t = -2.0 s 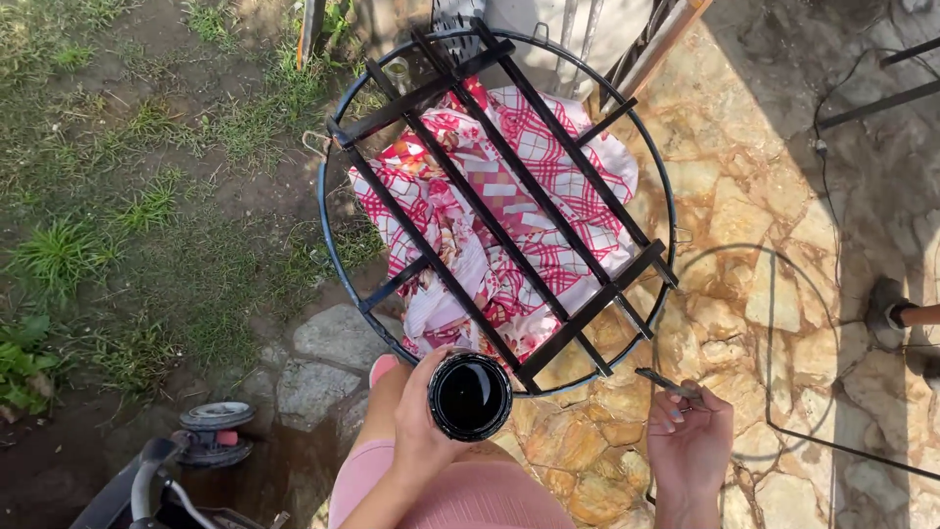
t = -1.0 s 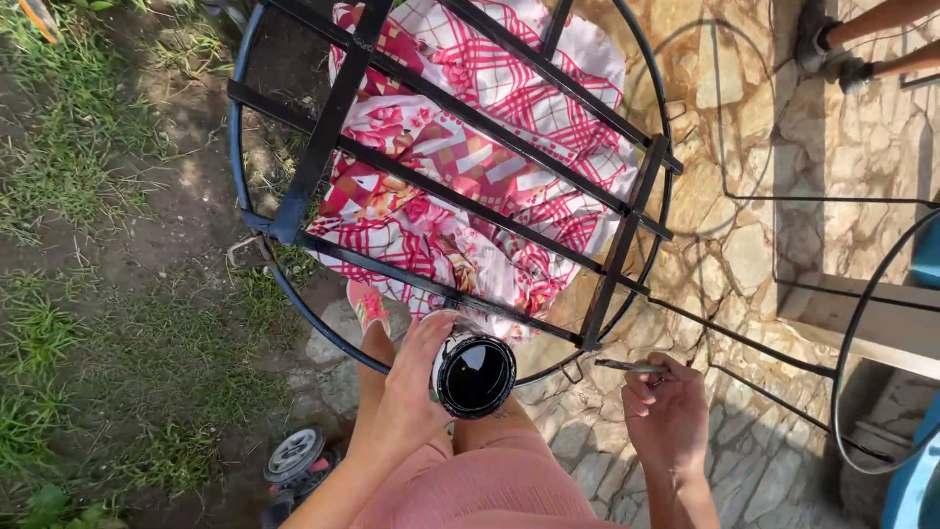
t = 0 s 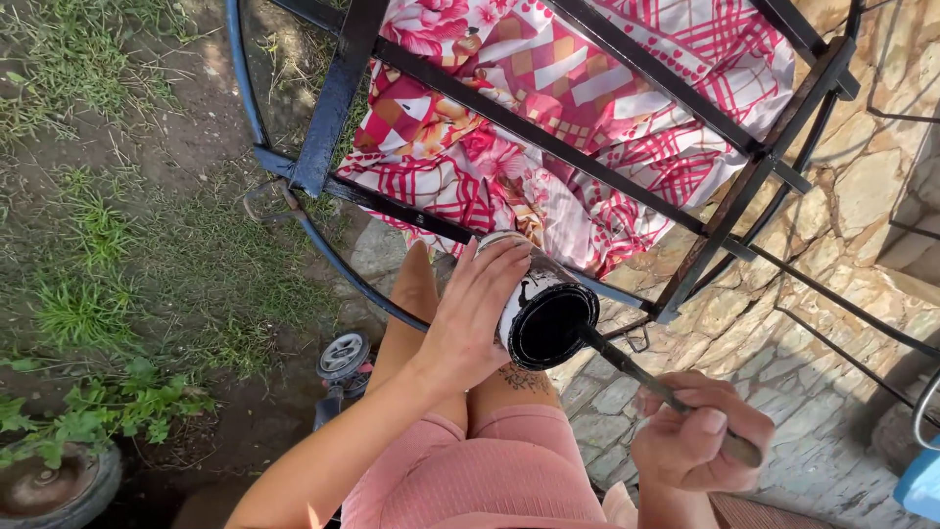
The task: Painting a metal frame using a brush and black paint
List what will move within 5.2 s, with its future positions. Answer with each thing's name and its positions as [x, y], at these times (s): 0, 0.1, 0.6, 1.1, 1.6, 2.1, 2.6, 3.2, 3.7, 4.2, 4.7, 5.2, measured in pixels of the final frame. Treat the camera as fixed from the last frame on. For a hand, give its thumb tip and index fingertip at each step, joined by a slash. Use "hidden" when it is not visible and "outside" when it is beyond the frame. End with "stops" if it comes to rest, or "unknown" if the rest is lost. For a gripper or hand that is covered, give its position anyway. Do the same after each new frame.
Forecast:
can of black paint: [538, 306] [548, 308] [550, 306] [531, 307] [573, 334] [666, 373] [614, 415] [579, 425] [578, 427] [581, 426] [583, 425] [587, 419]
paintbrush: [664, 392] [664, 380] [667, 350] [643, 328] [684, 363] [770, 344] [670, 269] [651, 278] [660, 275] [658, 272] [650, 275] [652, 258]
left hand: [498, 324]/[526, 266] [519, 320]/[537, 267] [517, 325]/[540, 265] [501, 329]/[511, 266] [567, 347]/[551, 301] [670, 384]/[638, 347] [617, 409]/[587, 390] [582, 416]/[547, 401] [582, 419]/[546, 404] [585, 420]/[548, 405] [587, 420]/[549, 405] [599, 426]/[554, 401]
right hand: [724, 416]/[705, 407] [702, 388]/[689, 387] [722, 350]/[695, 360] [687, 298]/[671, 313] [716, 356]/[706, 346] [811, 317]/[794, 335] [662, 247]/[670, 262] [637, 260]/[656, 271] [642, 257]/[659, 259] [640, 252]/[658, 257] [640, 258]/[657, 267] [639, 260]/[654, 250]

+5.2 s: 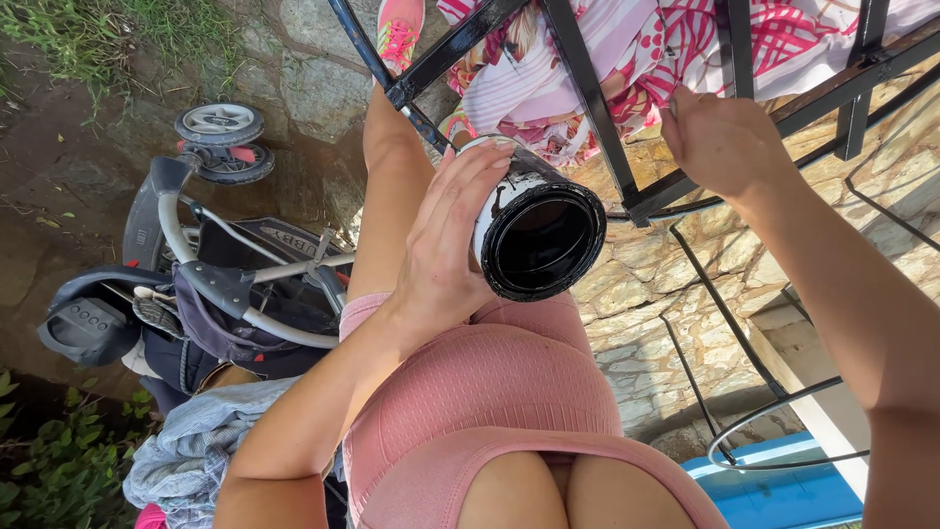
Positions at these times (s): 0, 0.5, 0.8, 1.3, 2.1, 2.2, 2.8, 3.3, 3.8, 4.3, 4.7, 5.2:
can of black paint: [533, 225] [530, 225] [533, 227] [533, 232] [533, 218] [546, 212] [613, 212] [637, 215] [645, 207] [649, 217] [632, 209] [628, 210]
paintbrush: [676, 125] [682, 108] [644, 158] [667, 123] [822, 176] [787, 319] [721, 298] [773, 247] [828, 300] [911, 241] [785, 98] [743, 102]
left hand: [538, 248]/[503, 169] [532, 243]/[499, 170] [537, 249]/[501, 172] [538, 253]/[501, 175] [544, 240]/[504, 164] [552, 228]/[514, 155] [574, 223]/[590, 155] [576, 228]/[617, 155] [589, 220]/[627, 151] [582, 228]/[635, 161] [604, 214]/[616, 155] [591, 221]/[610, 158]
right hand: [663, 117]/[681, 119] [688, 115]/[699, 120] [637, 132]/[656, 156] [660, 118]/[676, 124] [874, 181]/[846, 174] [851, 343]/[839, 319] [755, 301]/[738, 291] [860, 219]/[814, 243] [895, 321]/[860, 304] outside/[938, 237] [819, 44]/[801, 72] [761, 56]/[772, 87]

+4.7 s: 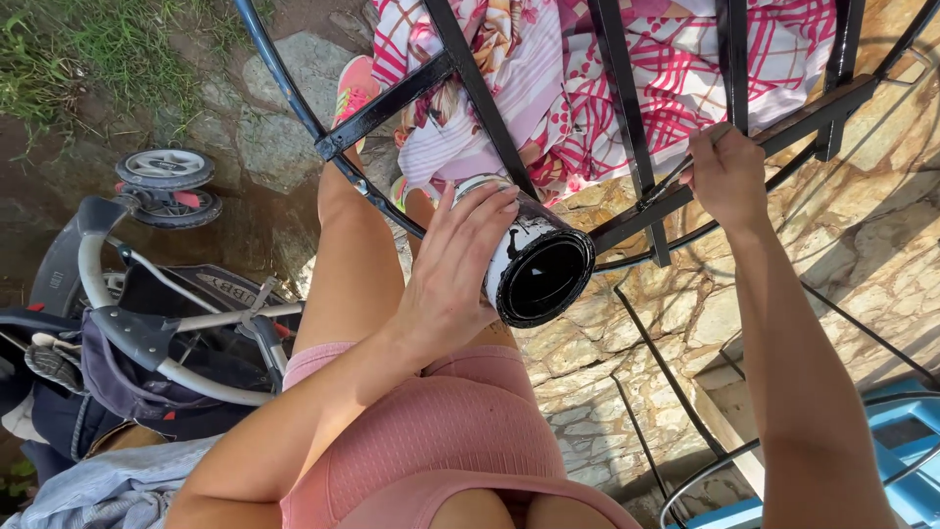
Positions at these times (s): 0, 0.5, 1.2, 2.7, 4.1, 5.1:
can of black paint: [532, 260] [529, 261] [516, 266] [505, 274] [519, 276] [530, 277]
paintbrush: [676, 175] [645, 176] [653, 151] [695, 115] [702, 113] [708, 108]
left hand: [511, 265]/[512, 210] [501, 271]/[507, 213] [480, 281]/[490, 215] [482, 278]/[478, 225] [499, 279]/[493, 227] [516, 283]/[505, 226]
right hand: [696, 133]/[686, 155] [654, 140]/[667, 165] [641, 144]/[661, 150] [683, 118]/[703, 118] [693, 115]/[715, 115] [702, 113]/[721, 109]

